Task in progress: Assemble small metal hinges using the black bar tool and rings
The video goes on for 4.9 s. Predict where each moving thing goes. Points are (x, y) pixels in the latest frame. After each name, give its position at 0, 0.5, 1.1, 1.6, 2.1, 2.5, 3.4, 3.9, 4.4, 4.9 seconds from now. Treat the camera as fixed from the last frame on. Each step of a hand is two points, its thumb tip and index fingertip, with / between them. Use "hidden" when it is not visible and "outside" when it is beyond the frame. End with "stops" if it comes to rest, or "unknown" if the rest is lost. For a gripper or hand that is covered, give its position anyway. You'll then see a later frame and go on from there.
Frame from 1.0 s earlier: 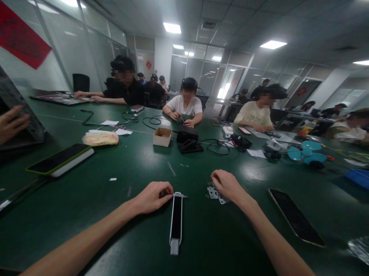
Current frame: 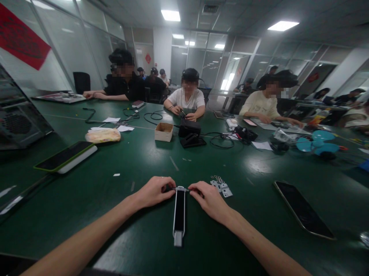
left hand: (174, 192)/(175, 190) (174, 192)/(175, 190) (174, 191)/(175, 189) (172, 191)/(175, 190) (172, 191)/(174, 189) (172, 191)/(173, 187) (174, 184)/(177, 179) (176, 183)/(177, 183) (168, 190)/(170, 188) (170, 192)/(172, 190)
right hand: (192, 192)/(187, 191) (189, 194)/(184, 188) (222, 178)/(221, 179) (221, 176)/(220, 179) (222, 179)/(222, 180) (222, 175)/(222, 178) (174, 191)/(174, 194) (174, 184)/(175, 187) (188, 193)/(187, 192) (188, 193)/(187, 193)

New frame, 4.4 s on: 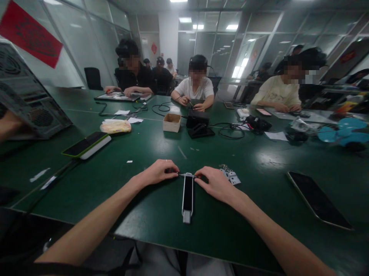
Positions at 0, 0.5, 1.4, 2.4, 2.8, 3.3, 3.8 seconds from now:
right hand: (196, 179)/(194, 178) (196, 179)/(194, 179) (199, 178)/(198, 175) (230, 169)/(230, 170) (225, 167)/(225, 169) (203, 171)/(199, 171) (201, 176)/(197, 178)

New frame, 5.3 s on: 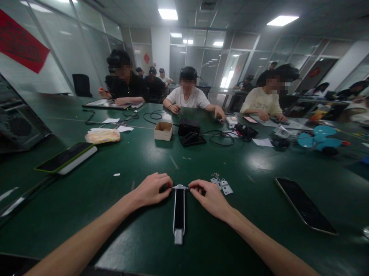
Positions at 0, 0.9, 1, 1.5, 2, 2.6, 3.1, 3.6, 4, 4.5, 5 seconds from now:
left hand: (169, 189)/(171, 190) (170, 189)/(171, 190) (170, 189)/(171, 190) (170, 189)/(171, 190) (170, 185)/(171, 186) (170, 185)/(170, 187) (169, 185)/(170, 185) (170, 179)/(172, 174) (169, 181)/(171, 178) (168, 189)/(171, 187) (170, 189)/(172, 189)
right hand: (192, 190)/(187, 188) (187, 192)/(185, 188) (187, 191)/(185, 188) (187, 192)/(185, 188) (219, 167)/(216, 167) (215, 175)/(213, 175) (213, 171)/(213, 175) (172, 173)/(170, 179) (178, 175)/(177, 177) (194, 190)/(188, 190) (193, 190)/(189, 191)

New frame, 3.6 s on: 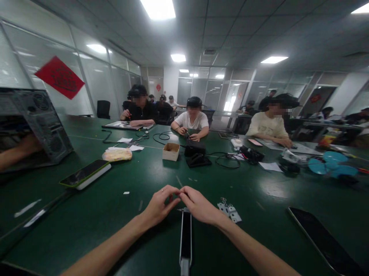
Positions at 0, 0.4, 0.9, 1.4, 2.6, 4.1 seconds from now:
left hand: (178, 199)/(180, 195) (177, 202)/(179, 199) (176, 211)/(178, 209) (178, 211)/(179, 211) (177, 212)/(179, 210) (181, 214)/(183, 212)
right hand: (180, 193)/(178, 199) (186, 196)/(184, 198) (201, 214)/(195, 214) (200, 214)/(196, 215) stops

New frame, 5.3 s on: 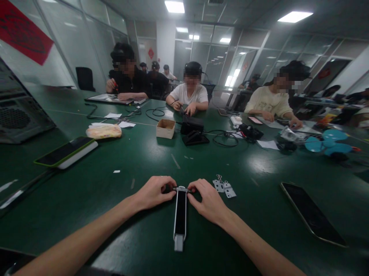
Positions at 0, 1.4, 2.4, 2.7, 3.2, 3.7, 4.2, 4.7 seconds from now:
right hand: (190, 194)/(188, 193) (189, 193)/(186, 193) (191, 193)/(187, 194) (189, 194)/(186, 191) (232, 175)/(228, 177) (230, 180)/(226, 182) (231, 183)/(232, 186) (214, 180)/(210, 179)

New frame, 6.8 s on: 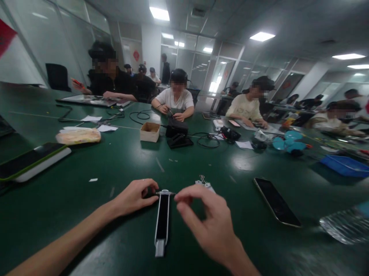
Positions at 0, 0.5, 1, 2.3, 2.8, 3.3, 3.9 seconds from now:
left hand: (157, 195)/(157, 191) (155, 192)/(155, 187) (154, 194)/(155, 190) (154, 194)/(155, 194) (152, 191)/(154, 188) (162, 207)/(163, 206) (158, 199)/(161, 199)

